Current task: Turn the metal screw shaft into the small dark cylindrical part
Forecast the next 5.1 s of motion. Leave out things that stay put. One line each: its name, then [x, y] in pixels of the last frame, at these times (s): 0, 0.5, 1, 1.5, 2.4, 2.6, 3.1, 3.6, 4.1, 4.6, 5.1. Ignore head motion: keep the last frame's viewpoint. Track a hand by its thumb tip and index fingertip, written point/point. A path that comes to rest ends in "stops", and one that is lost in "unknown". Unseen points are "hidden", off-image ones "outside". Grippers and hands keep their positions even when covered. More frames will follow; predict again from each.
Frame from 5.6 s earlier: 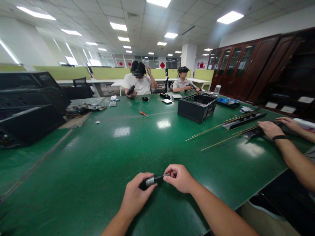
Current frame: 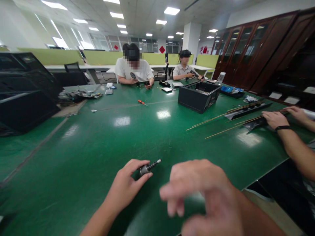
dark cylindrical part with silver band: [144, 170] [150, 172] stops
metal screw shaft: [156, 163] [164, 168] stops
left hand: [149, 174]/[150, 164] [154, 175]/[155, 164] [156, 175]/[156, 167] [155, 174]/[155, 167] stops
right hand: [184, 180]/[170, 172] [163, 177]/[157, 166] [160, 174]/[158, 169] [160, 173]/[158, 169] [160, 171]/[158, 169] [160, 172]/[159, 169] [160, 174]/[159, 169] [160, 173]/[159, 169] stops

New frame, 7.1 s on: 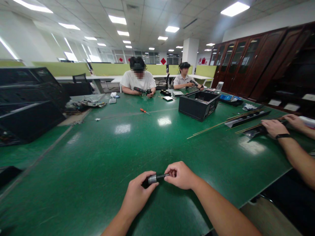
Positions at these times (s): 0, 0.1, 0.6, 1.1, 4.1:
dark cylindrical part with silver band: [152, 180] [152, 180] [151, 180] [151, 179] [167, 180]
left hand: [155, 183]/[156, 174] [155, 183]/[156, 174] [156, 183]/[156, 174] [155, 182]/[156, 174] [150, 205]/[145, 186]
right hand: [166, 180]/[165, 179] [166, 179]/[166, 179] [166, 179]/[166, 178] [167, 178]/[166, 178] [164, 165]/[163, 180]

